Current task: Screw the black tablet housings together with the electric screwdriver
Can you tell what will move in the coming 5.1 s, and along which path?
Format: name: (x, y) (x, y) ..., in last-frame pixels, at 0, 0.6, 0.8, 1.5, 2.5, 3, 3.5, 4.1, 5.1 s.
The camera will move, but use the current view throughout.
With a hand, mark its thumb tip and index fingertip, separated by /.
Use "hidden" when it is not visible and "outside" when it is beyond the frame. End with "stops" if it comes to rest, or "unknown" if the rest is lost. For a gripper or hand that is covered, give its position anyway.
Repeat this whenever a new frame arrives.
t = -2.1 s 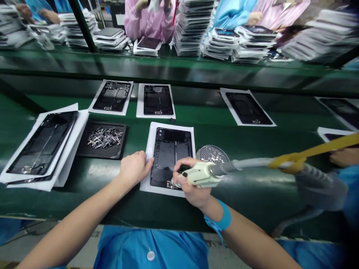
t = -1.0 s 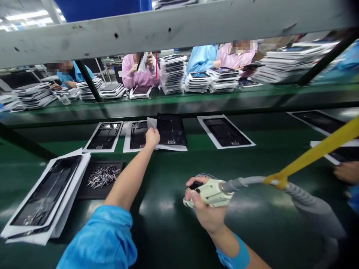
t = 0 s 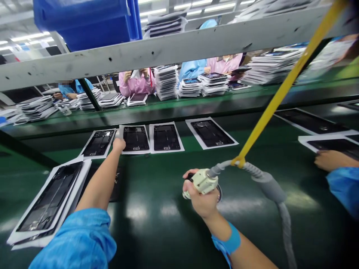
electric screwdriver: (203, 182) (215, 172) (213, 171) (213, 172) (215, 173) (217, 172) (215, 171) (215, 173) (151, 167)
black tablet housing on white sheet: (144, 157) (153, 200) (163, 217) (164, 226) stops
right hand: (185, 180)/(189, 176) (196, 170)/(199, 166) (195, 170)/(199, 165) (194, 171)/(198, 165) (195, 172)/(199, 166) (196, 172)/(201, 166) (195, 170)/(201, 165) (195, 171)/(201, 166) (139, 170)/(142, 163)

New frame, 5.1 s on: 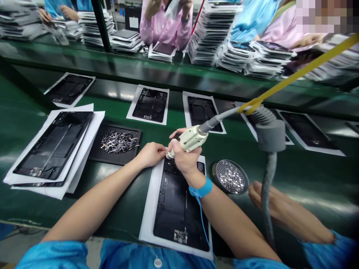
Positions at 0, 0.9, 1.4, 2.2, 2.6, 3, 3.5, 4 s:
electric screwdriver: (191, 140) (291, 171) (279, 165) (246, 186) (230, 182) (226, 182) (287, 190) (276, 183)
black tablet housing on white sheet: (181, 203) (179, 197) (187, 178) (186, 162) (190, 163) (188, 163) (170, 118) (138, 99)
left hand: (166, 152)/(165, 160) (183, 155)/(180, 154) (185, 140)/(182, 142) (185, 131)/(183, 132) (174, 141)/(170, 139) (163, 163)/(160, 165) (140, 113)/(141, 115) (119, 95)/(120, 100)
right hand: (172, 140)/(177, 133) (255, 159)/(271, 155) (248, 157)/(260, 153) (219, 180)/(222, 170) (201, 179)/(206, 170) (201, 179)/(206, 172) (250, 179)/(257, 170) (244, 173)/(251, 166)

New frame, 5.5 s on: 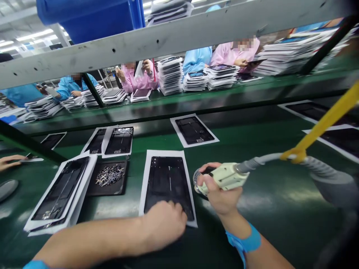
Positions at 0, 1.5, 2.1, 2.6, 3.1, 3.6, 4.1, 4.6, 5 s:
electric screwdriver: (227, 177) (222, 174) (224, 175) (222, 174) (223, 174) (223, 173) (224, 174) (227, 173) (221, 168)
black tablet housing on white sheet: (119, 140) (128, 136) (101, 145) stops
black tablet housing on white sheet: (168, 187) (177, 224) stops
left hand: (178, 220)/(178, 221) (139, 147)/(136, 143) (112, 169)/(114, 171) (115, 181)/(117, 182) (115, 181)/(116, 184) (155, 182)/(154, 178) (154, 182)/(157, 184) (155, 189)/(156, 183) (151, 180)/(157, 178)

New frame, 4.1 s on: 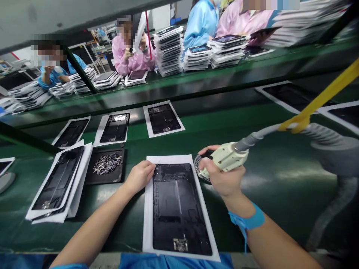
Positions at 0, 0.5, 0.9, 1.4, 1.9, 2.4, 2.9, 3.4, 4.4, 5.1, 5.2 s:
electric screwdriver: (227, 158) (232, 156) (224, 151) (219, 150) (192, 150) (160, 150) (191, 146) (227, 150) (198, 187) (187, 202) (186, 198)
black tablet housing on white sheet: (178, 207) (178, 207) (178, 207) (178, 207) (178, 207) (178, 207) (178, 207) (175, 198) (173, 179) (170, 178) (169, 178)
left hand: (153, 168)/(156, 170) (154, 175)/(156, 169) (150, 166)/(156, 165) (150, 166)/(156, 165) (151, 165)/(157, 165) (152, 167)/(157, 168) (150, 165)/(156, 165) (169, 156)/(166, 159) (167, 146)/(165, 147) (159, 151)/(154, 148) (157, 163)/(150, 164)
right hand: (201, 157)/(206, 152) (205, 155)/(210, 149) (200, 151)/(206, 146) (197, 150)/(204, 143) (172, 152)/(176, 145) (147, 155)/(152, 147) (169, 150)/(174, 142) (204, 150)/(210, 144) (181, 191)/(180, 175) (169, 204)/(166, 189) (171, 202)/(169, 188)

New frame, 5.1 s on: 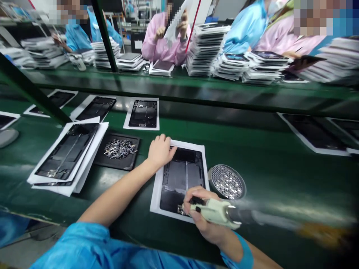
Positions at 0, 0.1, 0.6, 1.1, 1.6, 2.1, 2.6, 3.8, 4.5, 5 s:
electric screwdriver: (218, 213) (216, 207) (250, 198) (246, 190) (247, 188) (255, 181) (261, 176) (264, 176) (267, 177) (264, 172)
black tablet housing on white sheet: (183, 179) (183, 180) (189, 179) (175, 114) (130, 111) stops
black tablet housing on white sheet: (143, 114) (143, 114) (143, 114) (143, 114) (146, 105) (166, 110) (182, 203) stops
left hand: (175, 149)/(169, 144) (170, 161)/(160, 159) (163, 164)/(164, 163) (156, 108)/(154, 106) (131, 125)/(134, 124) (140, 128)/(142, 130) (192, 257)/(186, 251) (135, 151)/(135, 151) (160, 165)/(161, 165) (158, 160)/(163, 159)
right hand: (191, 207)/(194, 193) (194, 206)/(196, 192) (220, 192)/(219, 182) (217, 183)/(219, 175) (218, 181)/(221, 174) (226, 174)/(234, 167) (231, 169)/(239, 164) (230, 169)/(239, 164) (232, 169)/(240, 163) (234, 164)/(243, 160)

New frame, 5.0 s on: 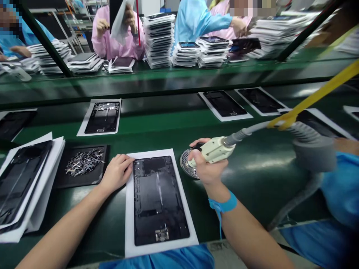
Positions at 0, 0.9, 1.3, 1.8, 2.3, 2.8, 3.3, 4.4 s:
electric screwdriver: (215, 150) (213, 152) (157, 147) (142, 145) (138, 146) (223, 149) (220, 149) (181, 171)
black tablet housing on white sheet: (158, 199) (158, 199) (158, 199) (158, 199) (158, 199) (158, 192) (157, 171) (156, 161)
right hand: (192, 149)/(199, 144) (192, 151)/(199, 146) (139, 152)/(143, 144) (126, 152)/(130, 143) (125, 152)/(129, 144) (197, 147)/(205, 140) (197, 148)/(204, 141) (160, 174)/(163, 163)

